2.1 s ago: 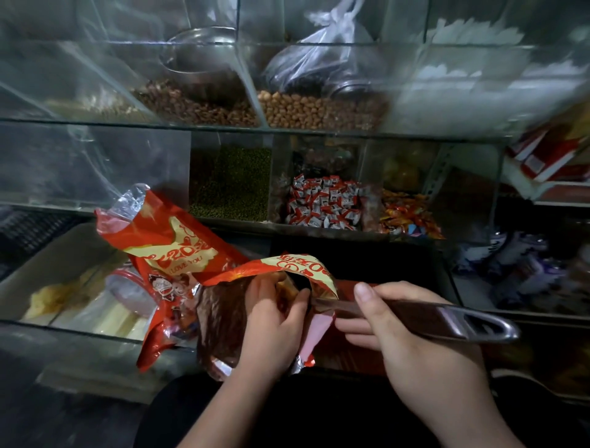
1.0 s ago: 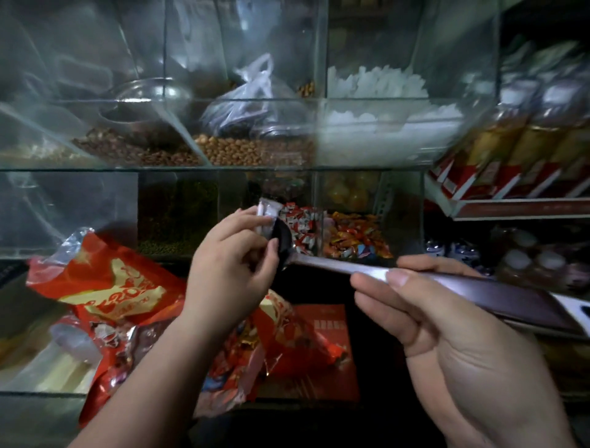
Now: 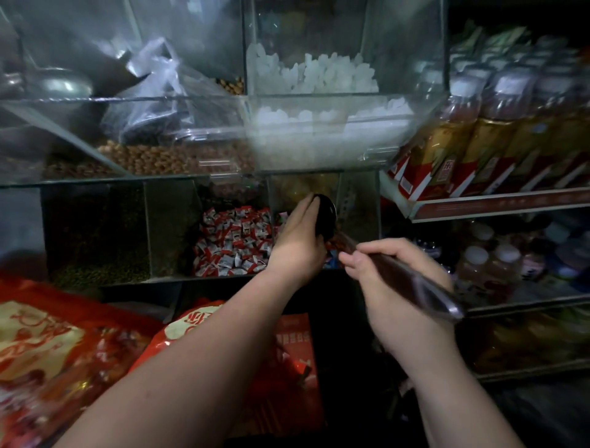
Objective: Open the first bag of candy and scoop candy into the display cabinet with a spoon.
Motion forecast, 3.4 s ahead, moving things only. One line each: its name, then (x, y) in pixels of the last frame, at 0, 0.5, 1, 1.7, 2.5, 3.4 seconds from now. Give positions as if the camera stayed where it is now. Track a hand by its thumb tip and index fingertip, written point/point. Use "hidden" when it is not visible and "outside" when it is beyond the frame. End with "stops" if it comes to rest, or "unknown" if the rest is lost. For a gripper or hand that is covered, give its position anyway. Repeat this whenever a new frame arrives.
steel ladle with dark handle: (373, 260) (290, 333) outside (179, 375) (248, 398) (429, 281)
red foil candy bag with wide-open mouth: (263, 369) (263, 369) (139, 404) (171, 380) (151, 392) (232, 386)
left hand: (317, 234)/(313, 195) (156, 346)/(143, 268) (114, 437)/(104, 375) (148, 415)/(144, 368) (182, 375)/(185, 351) (313, 224)/(314, 226)

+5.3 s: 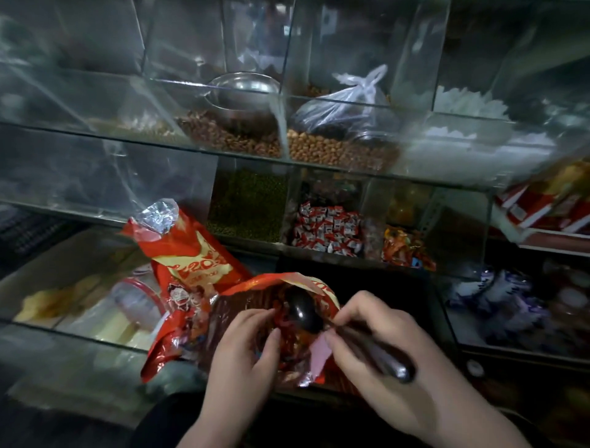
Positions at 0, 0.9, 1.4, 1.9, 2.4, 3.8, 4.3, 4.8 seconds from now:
steel ladle with dark handle: (343, 334) (326, 304) (366, 321) (399, 329) (495, 288) (511, 267) (555, 292) (322, 345)
red foil candy bag with wide-open mouth: (277, 323) (279, 323) (280, 320) (282, 320) (331, 340) (331, 340) (331, 340) (282, 328)
left hand: (277, 329)/(279, 313) (270, 336)/(272, 318) (290, 325)/(276, 298) (306, 328)/(299, 322) (345, 260)/(340, 256) (428, 235)/(426, 196) (360, 287)/(343, 231) (272, 335)/(265, 309)
right hand: (321, 345)/(331, 322) (309, 285)/(305, 293) (355, 296)/(349, 312) (380, 301)/(375, 314) (487, 283)/(479, 282) (499, 242)/(490, 252) outside/(547, 286) (297, 351)/(298, 351)

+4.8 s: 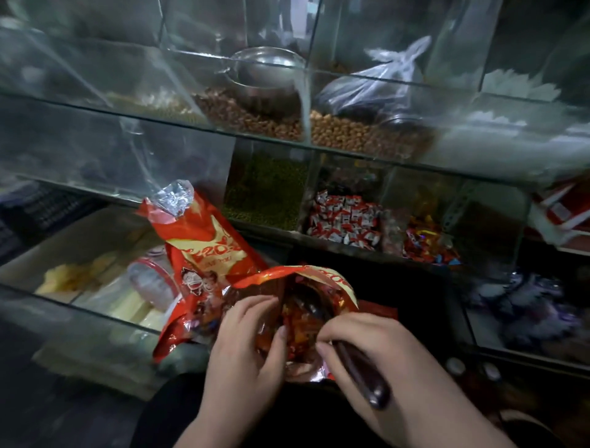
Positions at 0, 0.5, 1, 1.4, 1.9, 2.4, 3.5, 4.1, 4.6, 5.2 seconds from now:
steel ladle with dark handle: (339, 344) (330, 321) (347, 310) (335, 320) (357, 302) (381, 316) (454, 318) (519, 323) outside (524, 256)
red foil candy bag with wide-open mouth: (295, 319) (300, 321) (308, 316) (303, 317) (311, 318) (314, 316) (323, 317) stops
left hand: (286, 327)/(279, 300) (261, 340)/(265, 315) (277, 320)/(276, 271) (270, 323)/(261, 272) (268, 323)/(256, 268) (270, 321)/(260, 268) (335, 305)/(336, 295) (331, 290)/(326, 270) (467, 222)/(464, 216) (465, 198)/(454, 221)
right hand: (312, 348)/(314, 348) (309, 320)/(315, 335) (332, 287)/(328, 298) (316, 319)/(322, 334) (349, 274)/(343, 278) (382, 290)/(376, 303) (442, 279)/(429, 293) (480, 343)/(487, 321) (587, 268)/outside (508, 248)/(504, 245)

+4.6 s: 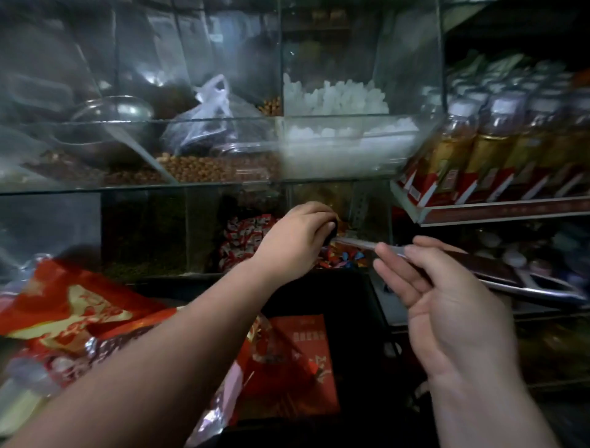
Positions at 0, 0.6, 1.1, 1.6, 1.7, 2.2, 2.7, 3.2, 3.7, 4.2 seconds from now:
steel ladle with dark handle: (424, 259) (363, 248) (290, 302) (180, 383) (194, 376) (211, 351) (231, 348) (264, 350) (270, 351) (304, 366)
red foil candy bag with wide-open mouth: (244, 365) (244, 365) (244, 365) (244, 365) (166, 379) (182, 370) (204, 362) (201, 353) (184, 369) (184, 369)
left hand: (327, 224)/(328, 218) (322, 201)/(326, 223) (264, 303)/(240, 244) (167, 397)/(156, 352) (154, 399)/(143, 367) (161, 390)/(139, 348) (169, 386)/(140, 341) (164, 376)/(140, 330) (166, 375)/(146, 336) (211, 358)/(194, 329)
right hand: (400, 249)/(408, 242) (351, 244)/(346, 242) unknown

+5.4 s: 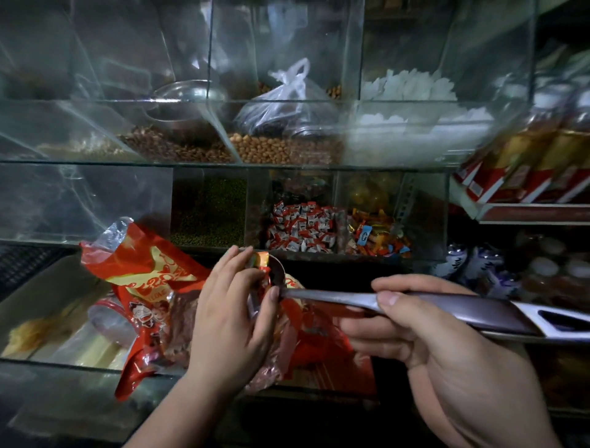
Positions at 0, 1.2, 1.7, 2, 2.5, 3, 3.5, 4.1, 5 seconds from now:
steel ladle with dark handle: (406, 305) (436, 236) (373, 275) (337, 297) (279, 332) (287, 295) (301, 305) (338, 320) (372, 331)
red foil candy bag with wide-open mouth: (272, 333) (272, 333) (272, 333) (272, 333) (247, 323) (264, 318) (267, 313) (261, 319) (261, 319)
left hand: (273, 288)/(267, 278) (398, 223)/(386, 194) (280, 276)/(270, 237) (201, 343)/(201, 317) (219, 343)/(203, 305) (243, 341)/(211, 291) (238, 337)/(211, 289) (280, 327)/(277, 303) (271, 315)/(264, 294)
right hand: (379, 305)/(364, 289) (422, 227)/(411, 226) unknown

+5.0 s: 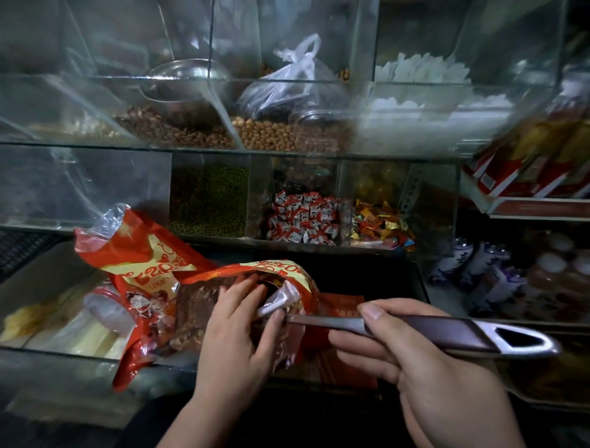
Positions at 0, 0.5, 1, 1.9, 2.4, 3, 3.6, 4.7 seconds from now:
steel ladle with dark handle: (387, 329) (470, 264) (452, 232) hidden hidden (264, 332) (281, 298) (337, 316)
left hand: (275, 308)/(267, 286) (313, 223)/(314, 205) (379, 209)/(378, 183) (414, 211)/(400, 184) (286, 307)/(261, 250) (213, 338)/(194, 308) (243, 339)/(214, 284) (272, 309)/(256, 289)
right hand: (361, 316)/(356, 309) (445, 272)/(447, 259) (440, 227)/(438, 221) unknown

